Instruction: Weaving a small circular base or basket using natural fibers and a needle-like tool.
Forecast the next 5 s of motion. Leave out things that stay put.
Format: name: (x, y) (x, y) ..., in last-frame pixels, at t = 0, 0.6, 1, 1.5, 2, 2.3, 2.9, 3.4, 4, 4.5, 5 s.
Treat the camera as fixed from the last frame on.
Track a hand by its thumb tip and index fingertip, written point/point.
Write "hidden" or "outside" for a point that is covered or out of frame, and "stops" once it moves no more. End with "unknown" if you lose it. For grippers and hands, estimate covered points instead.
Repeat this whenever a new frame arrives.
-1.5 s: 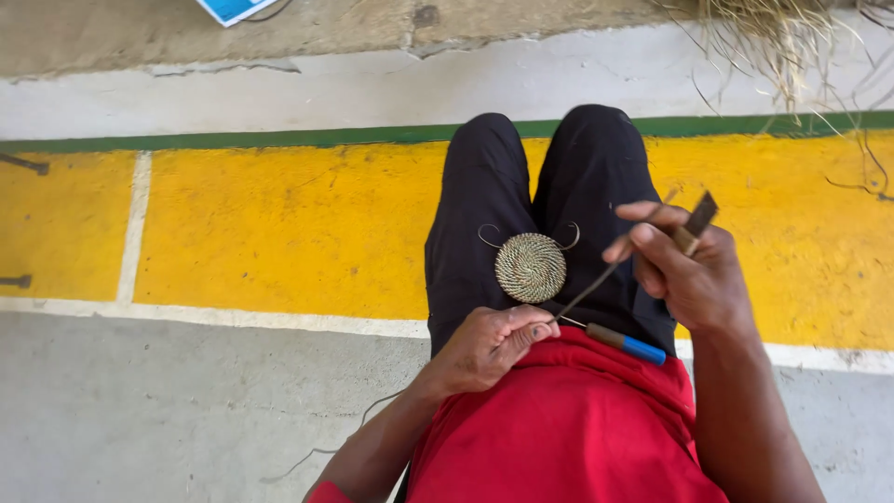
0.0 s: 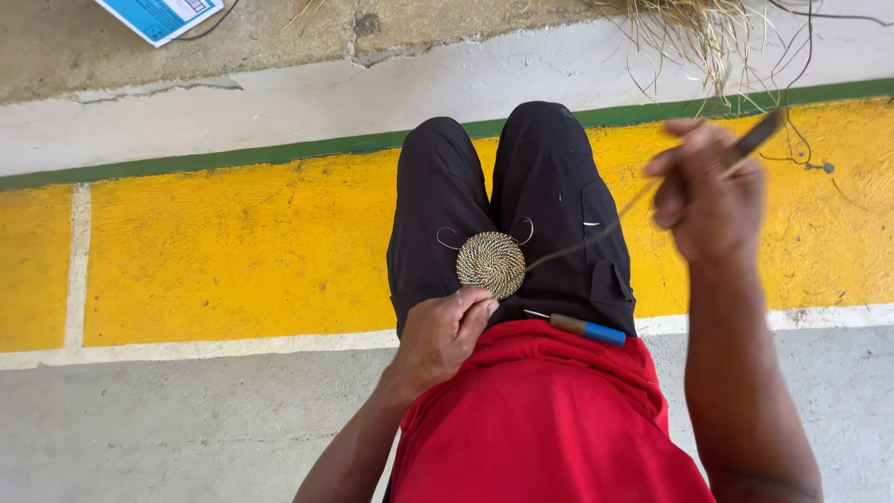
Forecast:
small knife with wooden handle: (732, 154) (600, 231) (590, 233) (612, 223) (677, 174) (596, 235) (601, 232) (615, 225) (622, 222) (676, 205) (646, 195)
long dark fiber strand: (528, 270) (522, 276) (523, 268) (519, 292) (531, 263) (529, 251) (540, 259) (551, 272) (562, 256) (590, 226) (577, 211)
left hand: (492, 304)/(490, 299) (512, 293)/(513, 283) (513, 287)/(512, 275) (508, 302)/(518, 309) (492, 297)/(501, 299) (519, 270)/(522, 276) (527, 280)/(536, 292) (522, 309)/(529, 334) (529, 314)/(537, 339) (515, 303)/(519, 293) (515, 300)/(519, 301)
right hand: (694, 137)/(671, 137) (568, 214)/(545, 215) (556, 229)/(540, 220) (576, 217)/(552, 207) (633, 170)/(619, 152) (559, 225)/(547, 205) (564, 224)/(547, 211) (573, 226)/(556, 216) (579, 214)/(566, 203) (639, 188)/(625, 177) (613, 176)/(593, 179)

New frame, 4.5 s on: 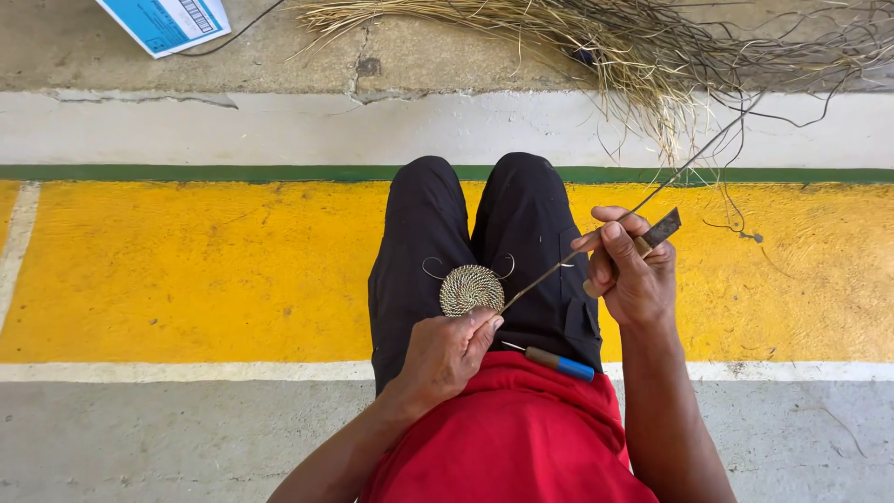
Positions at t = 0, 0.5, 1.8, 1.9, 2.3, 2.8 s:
small knife with wooden handle: (644, 245) (620, 233) (599, 260) (596, 263) (585, 274) (599, 262)
long dark fiber strand: (570, 257) (559, 241) (563, 256) (562, 259) (565, 245) (569, 245)
left hand: (498, 323)/(501, 315) (499, 319)/(501, 322) (537, 312)/(539, 309) (537, 321)/(537, 311) (527, 307)/(529, 295) (519, 311)/(524, 302)
right hand: (613, 227)/(601, 217) (593, 213)/(574, 215) (574, 247)/(553, 253) (573, 253)/(551, 261) (551, 265)/(537, 245) (568, 256)/(550, 248)

